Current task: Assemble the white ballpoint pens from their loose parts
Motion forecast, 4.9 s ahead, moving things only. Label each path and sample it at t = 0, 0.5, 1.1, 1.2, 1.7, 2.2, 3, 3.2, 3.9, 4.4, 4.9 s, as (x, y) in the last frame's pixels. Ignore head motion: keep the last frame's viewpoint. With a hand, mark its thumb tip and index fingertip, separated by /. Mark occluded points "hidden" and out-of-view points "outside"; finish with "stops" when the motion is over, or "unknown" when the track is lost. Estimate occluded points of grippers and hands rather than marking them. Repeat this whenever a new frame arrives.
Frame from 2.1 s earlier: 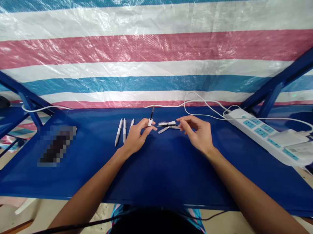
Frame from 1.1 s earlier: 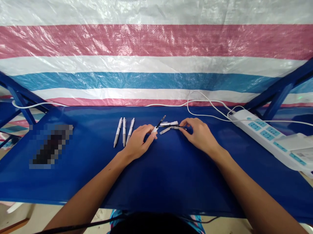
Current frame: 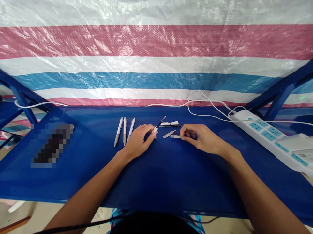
white pen barrel with refill: (155, 131) (155, 131) (155, 130) (155, 130) (154, 130) (154, 129) (154, 130) (154, 131) (157, 134) (158, 137) (158, 137)
grey pen grip section: (176, 136) (171, 135) (170, 135) (170, 134) (175, 128) (180, 123) (179, 125) (178, 126) (172, 133) (169, 136) (168, 136)
left hand: (155, 132)/(155, 138) (156, 132)/(155, 138) (155, 131)/(153, 139) (155, 132)/(153, 139) (154, 131)/(156, 132) (153, 130)/(156, 130) (154, 131)/(157, 132) (155, 132)/(158, 132) (157, 134)/(160, 134) (159, 137)/(163, 137) (158, 137)/(162, 137)
right hand: (180, 137)/(182, 140) (177, 137)/(177, 139) (175, 136)/(175, 138) (176, 137)/(175, 138) (178, 130)/(171, 126) (184, 124)/(176, 121) (184, 125)/(176, 123) (182, 126)/(174, 125) (176, 132)/(168, 132) (172, 135)/(165, 135) (171, 136)/(164, 135)

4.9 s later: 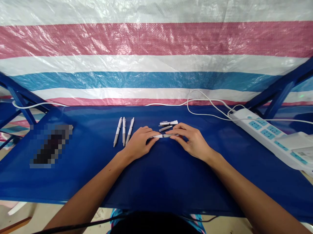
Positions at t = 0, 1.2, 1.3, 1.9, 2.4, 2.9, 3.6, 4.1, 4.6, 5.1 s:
left hand: (157, 137)/(162, 137) (160, 138)/(160, 146) (160, 139)/(160, 147) (158, 137)/(160, 138) (159, 137)/(160, 142) (158, 137)/(160, 142) (160, 139)/(162, 140) (159, 138)/(161, 136) (156, 136)/(159, 138) (156, 139)/(155, 147)
right hand: (170, 136)/(163, 135) (170, 139)/(163, 137) (170, 138)/(163, 137) (169, 137)/(166, 137) (169, 138)/(165, 138) (169, 137)/(164, 137) (170, 138)/(167, 139) (169, 136)/(172, 144) (167, 137)/(165, 141) (168, 139)/(162, 138)

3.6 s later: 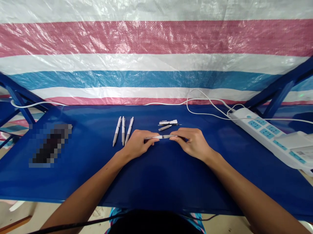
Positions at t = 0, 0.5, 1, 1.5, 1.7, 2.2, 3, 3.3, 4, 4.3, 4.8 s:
left hand: (159, 137)/(161, 139) (158, 136)/(160, 135) (155, 134)/(158, 136) (155, 138)/(155, 146) (156, 139)/(157, 148) (156, 137)/(159, 140) (158, 138)/(161, 137) stops
right hand: (169, 136)/(166, 138) (168, 134)/(171, 143) (166, 135)/(164, 139) (167, 138)/(161, 137) (168, 139)/(161, 138) (167, 137)/(167, 144) (168, 135)/(169, 142) (166, 139)/(168, 139) (167, 137)/(173, 147) (166, 141)/(169, 142) (166, 141)/(167, 144)

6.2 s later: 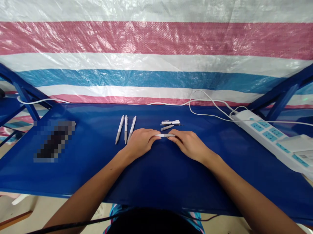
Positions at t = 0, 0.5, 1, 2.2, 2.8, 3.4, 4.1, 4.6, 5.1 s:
white pen barrel with refill: (160, 135) (162, 136) (161, 136) (130, 125) (130, 127) stops
grey pen grip section: (169, 135) (169, 136) (168, 136) (140, 139) (140, 141) stops
left hand: (159, 134)/(160, 136) (162, 137)/(162, 137) (161, 136)/(164, 136) (121, 105)/(123, 126) (122, 110)/(120, 126) (123, 112)/(121, 126) (124, 112)/(121, 125) (124, 111)/(121, 125) (127, 112)/(121, 125)
right hand: (168, 136)/(167, 140) (169, 133)/(176, 144) (167, 135)/(171, 144) (169, 137)/(168, 145) stops

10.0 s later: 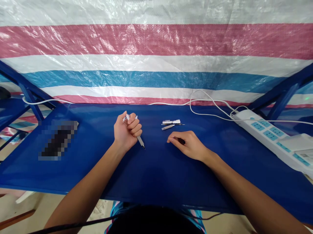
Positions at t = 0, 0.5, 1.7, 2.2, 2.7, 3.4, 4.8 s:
white pen barrel with refill: (134, 128) (134, 129) (142, 128) (140, 131) (138, 130) (135, 129) (135, 129)
grey pen grip section: (141, 142) (141, 142) hidden (138, 145) hidden hidden (132, 140)
left hand: (130, 109)/(125, 124) (130, 111)/(126, 124) (143, 121)/(144, 114) (142, 124)/(147, 121) (139, 124)/(147, 121) (156, 132)/(161, 132) (160, 137)/(165, 136)
right hand: (168, 138)/(168, 145) (168, 138)/(168, 145) (169, 138)/(167, 145) (169, 137)/(168, 145) (174, 131)/(174, 137) (181, 126)/(177, 122) (178, 121)/(173, 117)

